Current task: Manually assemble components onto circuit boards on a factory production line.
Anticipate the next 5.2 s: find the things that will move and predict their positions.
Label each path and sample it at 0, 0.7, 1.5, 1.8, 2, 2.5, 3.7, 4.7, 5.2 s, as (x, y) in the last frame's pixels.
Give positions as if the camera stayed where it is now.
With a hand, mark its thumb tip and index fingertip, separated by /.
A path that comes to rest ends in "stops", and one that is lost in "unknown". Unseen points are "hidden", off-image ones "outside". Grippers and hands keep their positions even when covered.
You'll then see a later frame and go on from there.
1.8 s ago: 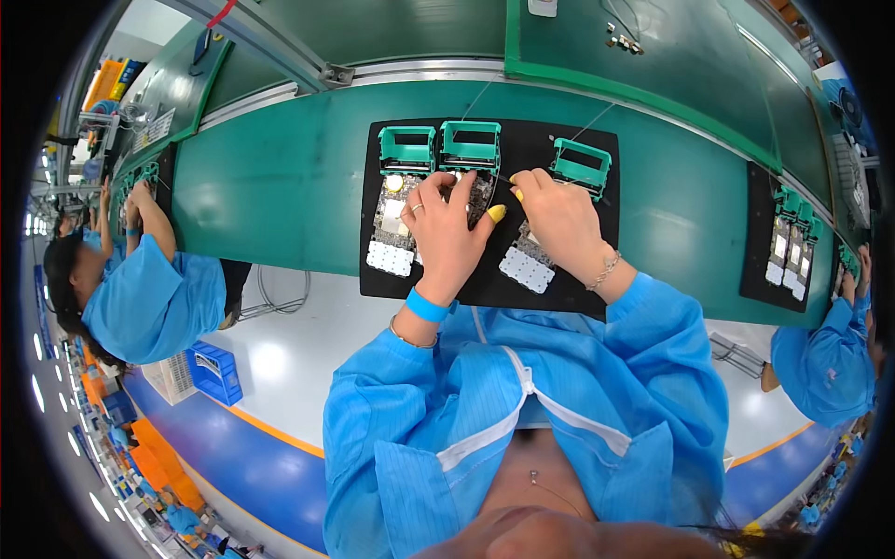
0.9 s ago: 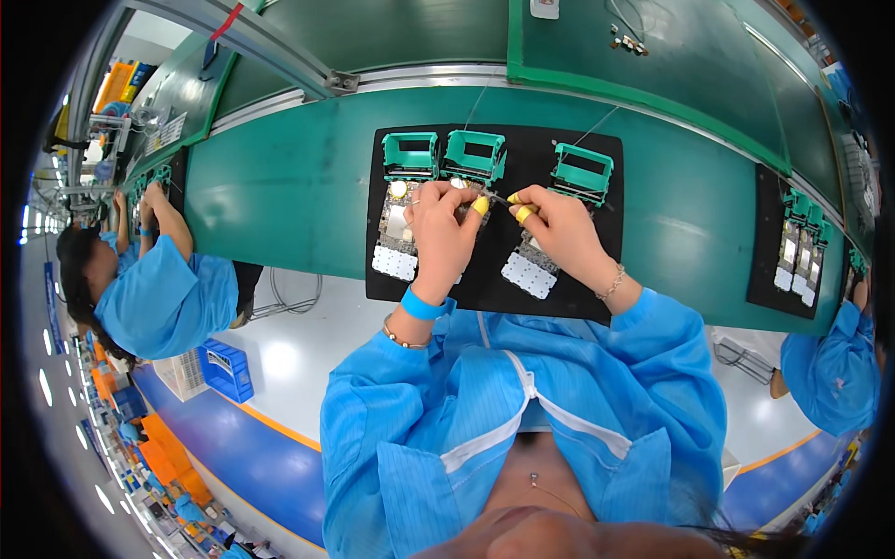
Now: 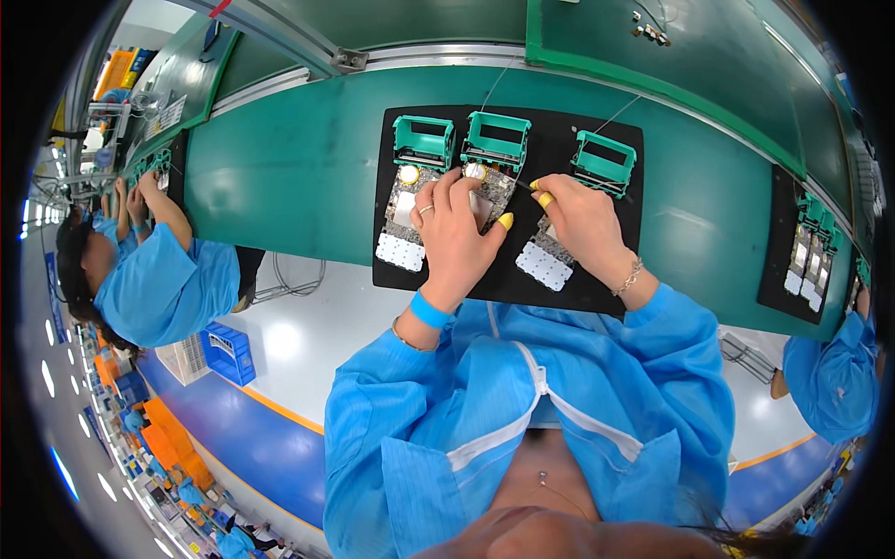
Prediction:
black tweezers: (526, 186) (530, 193) (464, 193) (458, 172) (452, 166) (460, 180) (470, 192) (615, 142) (587, 274)
circuit board with green housing: (411, 194) (411, 194) (416, 181) (414, 182) (413, 181) (418, 192) (424, 196) (419, 183) (431, 210)
circuit board with green housing: (485, 189) (489, 190) (477, 199) (477, 199) (477, 199) (477, 199) (477, 199) (477, 199) (489, 220)
circuit board with green housing: (579, 210) (579, 210) (579, 210) (579, 210) (579, 210) (579, 210) (579, 210) (557, 207) (556, 235)
left hand: (498, 220)/(474, 182) (500, 219)/(477, 183) (445, 195)/(419, 163) (441, 198)/(420, 160) (442, 198)/(423, 159) (437, 196)/(434, 175) (442, 222)/(413, 190) (436, 198)/(401, 156) (401, 237)/(387, 206)
right hand: (541, 199)/(542, 190) (543, 205)/(545, 196) (482, 205)/(484, 191) (479, 185)/(482, 176) (465, 180)/(473, 171) (477, 189)/(475, 178) (487, 197)/(485, 188) (596, 149)/(591, 138) (580, 292)/(590, 269)

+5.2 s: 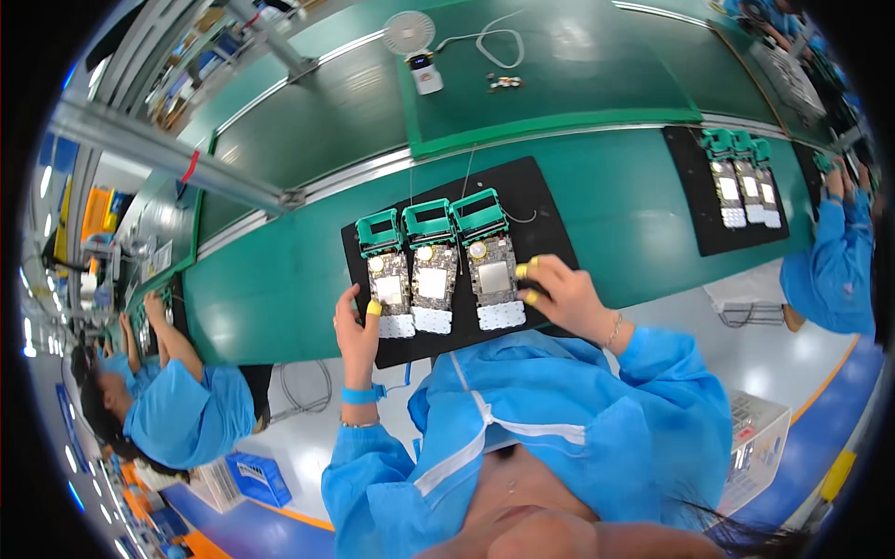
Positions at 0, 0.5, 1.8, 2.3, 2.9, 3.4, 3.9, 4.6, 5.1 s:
black tweezers: (523, 278) (421, 328) (328, 228) (342, 236) (282, 275) (282, 261) (280, 227) (338, 228) (347, 236)
black tray mat: (459, 260) (429, 258) (366, 242) (336, 251) (325, 276) stops
circuit board with green housing: (387, 274) (348, 265) (334, 241) (333, 241) (338, 265) stops
circuit board with green housing: (434, 268) (406, 259) (380, 242) (378, 246) (385, 262) stops
circuit board with green housing: (491, 261) (471, 261) (442, 245) (449, 252) (459, 263) stops
left hand: (374, 309)/(356, 289) (342, 282)/(336, 249) (106, 426)/(87, 386) (113, 441)/(97, 428) (223, 394)/(216, 381) (256, 419)/(245, 407) (241, 345)/(233, 315) (242, 341)/(245, 322) (256, 350)/(248, 324)
right hand: (524, 296)/(523, 273) (424, 339)/(422, 327) (335, 244)/(332, 232) (338, 237)/(340, 225) (281, 277)/(280, 271) (283, 264)/(281, 258) (281, 230)/(279, 225) (340, 245)/(338, 230) (345, 242)/(342, 231)

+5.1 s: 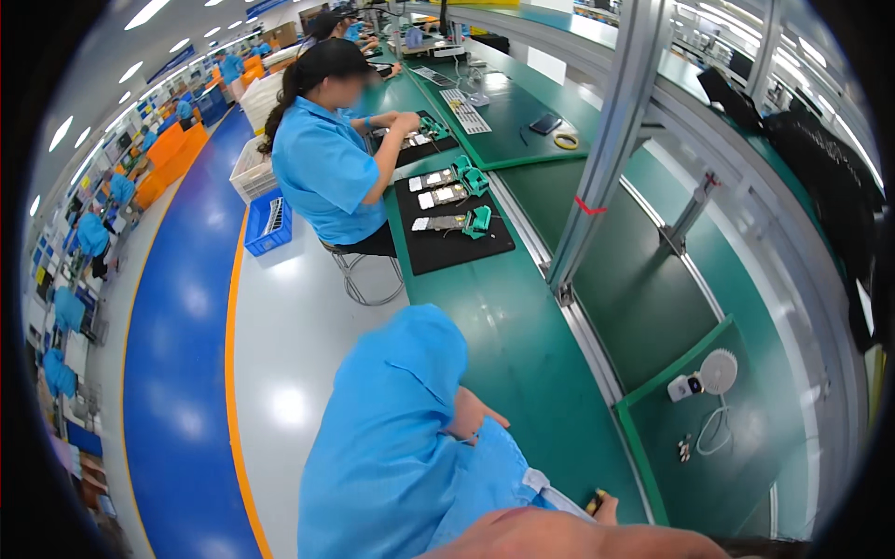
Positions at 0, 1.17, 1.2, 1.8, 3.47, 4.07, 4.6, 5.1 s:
black tweezers: (597, 500) (581, 465) (580, 465) (586, 473) (539, 447) (527, 455) stops
black tray mat: (453, 215) (442, 220) (440, 220) (450, 253) (497, 415) stops
circuit board with green housing: (439, 176) (420, 184) (419, 184) (427, 209) (489, 355) stops
circuit board with green housing: (452, 193) (438, 197) (437, 197) (449, 222) (495, 377) stops
circuit board with green housing: (453, 222) (443, 226) (441, 225) (453, 256) (526, 443) stops
left hand: (458, 445)/(499, 454) (438, 279)/(434, 257) (432, 276)/(427, 255) (431, 301)/(430, 300) (507, 452)/(528, 423) (511, 439)/(516, 435) (502, 455)/(515, 427) (501, 454)/(515, 427)
right hand: (591, 500)/(599, 491) (580, 464)/(583, 460) (579, 465)/(582, 462) (581, 470)/(586, 467) (535, 452)/(542, 454) (523, 459)/(529, 460) (529, 464)/(534, 465) (532, 464)/(537, 465)

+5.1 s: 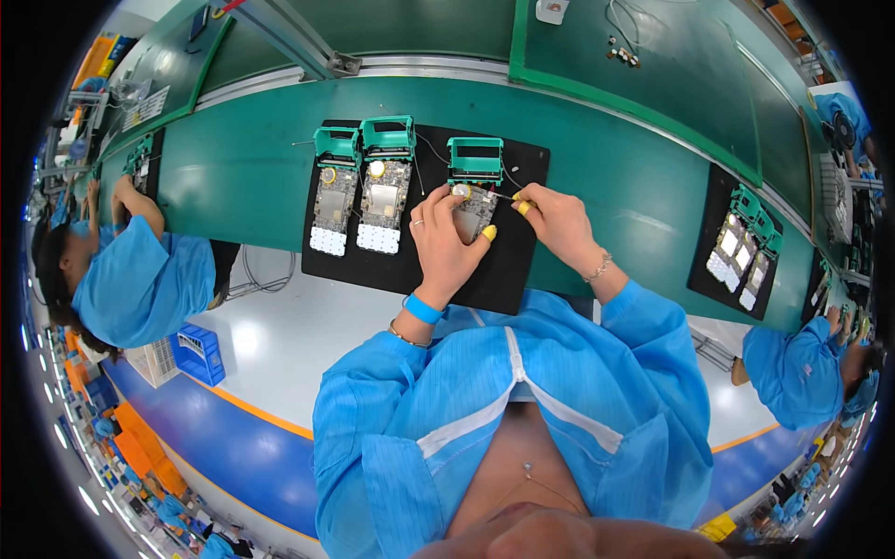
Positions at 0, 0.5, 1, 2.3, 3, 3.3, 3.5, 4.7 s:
black tweezers: (512, 198) (514, 204) (515, 226) (453, 170) (453, 179) (453, 179) (458, 172) (417, 186)
circuit board with green housing: (334, 191) (334, 191) (334, 191) (334, 191) (334, 191) (334, 191) (334, 191) (346, 166)
circuit board with green housing: (385, 186) (385, 186) (385, 186) (417, 176) (416, 178) (415, 178) (420, 173) (421, 181)
left hand: (484, 230)/(459, 196) (485, 230)/(461, 197) (367, 205)/(344, 190) (427, 192)/(423, 159) (427, 178)/(427, 168) (433, 188)/(423, 169) (440, 202)/(416, 165) (398, 191)/(372, 160)
right hand: (517, 206)/(523, 201) (516, 210)/(523, 208) (520, 241)/(521, 227) (457, 175)/(462, 170) (460, 189)/(463, 183) (463, 187)/(464, 180) (471, 184)/(470, 176) (431, 192)/(432, 180)

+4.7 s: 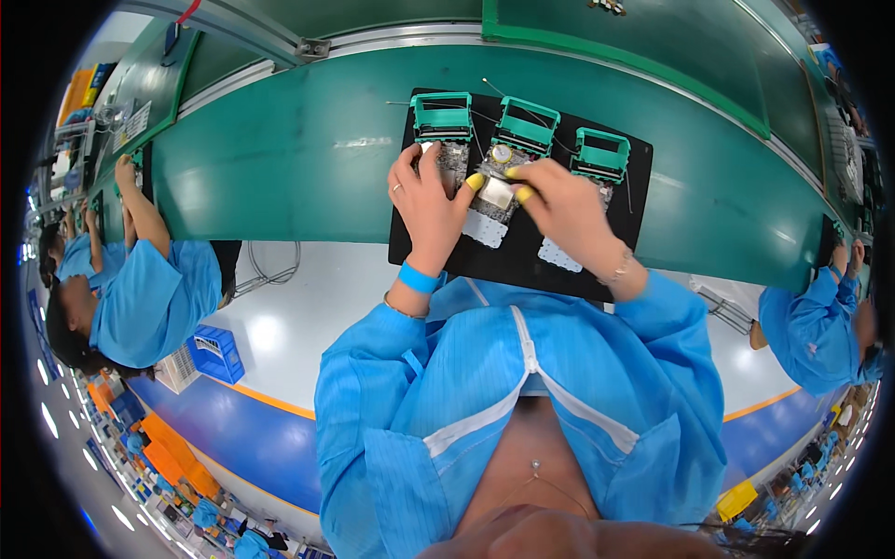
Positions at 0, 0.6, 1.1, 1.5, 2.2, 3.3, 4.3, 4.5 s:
black tweezers: (505, 179) (480, 141) (494, 163) (494, 169) (498, 157) (497, 162) (625, 171) (510, 189)
black tray mat: (522, 193) (522, 193) (522, 193) (522, 193) (522, 193) (522, 193) (528, 187) (538, 171)
circuit board with green housing: (439, 162) (441, 164) (443, 166) (445, 166) (452, 167) (451, 165) (473, 170) (489, 158)
circuit board with green housing: (508, 173) (508, 173) (508, 173) (508, 173) (508, 173) (508, 173) (520, 169) (536, 158)
circuit board with green housing: (586, 197) (586, 197) (586, 197) (586, 197) (586, 197) (586, 197) (582, 184) (574, 169)
right hand: (522, 187)/(521, 173) (492, 153)/(496, 144) (506, 173)/(506, 163) (505, 179)/(508, 173) (514, 169)/(513, 159) (512, 173)/(510, 163) (609, 187)/(612, 174) (499, 195)/(510, 176)

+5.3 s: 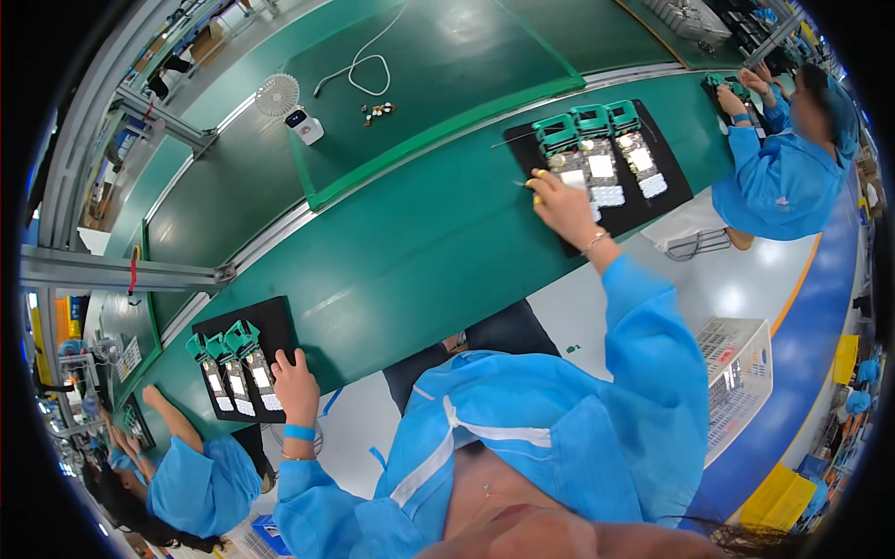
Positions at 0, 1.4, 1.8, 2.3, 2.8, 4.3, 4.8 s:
black tweezers: (529, 184) (594, 141) (340, 323) (279, 333) (291, 338) (309, 325) (294, 334)
black tray mat: (597, 173) (634, 149) (585, 147) stops
circuit board with green housing: (566, 168) (624, 148) (563, 162) stops
circuit board with green housing: (598, 157) (636, 139) (584, 147) stops
circuit board with green housing: (635, 150) (651, 130) (608, 133) stops
black tray mat: (249, 361) (244, 372) (227, 375) (241, 375) stops
circuit board with green housing: (210, 373) (206, 390) (189, 389) (201, 388) stops
circuit board with green housing: (232, 375) (226, 386) (211, 384) (226, 382) stops
circuit board with green housing: (256, 365) (238, 375) (168, 385) (178, 388) (172, 392) (165, 392) (164, 393)
left hand: (298, 376)/(294, 354) (318, 366)/(313, 353) (316, 362)/(292, 349) (299, 360)/(262, 339) (277, 352)/(271, 348) (296, 364)/(266, 353) (292, 372)/(261, 357)
right hand: (538, 200)/(532, 186) (591, 152)/(608, 151) (345, 328)/(341, 316) (287, 336)/(288, 330) (297, 341)/(298, 337) (309, 334)/(307, 329) (301, 341)/(296, 334)

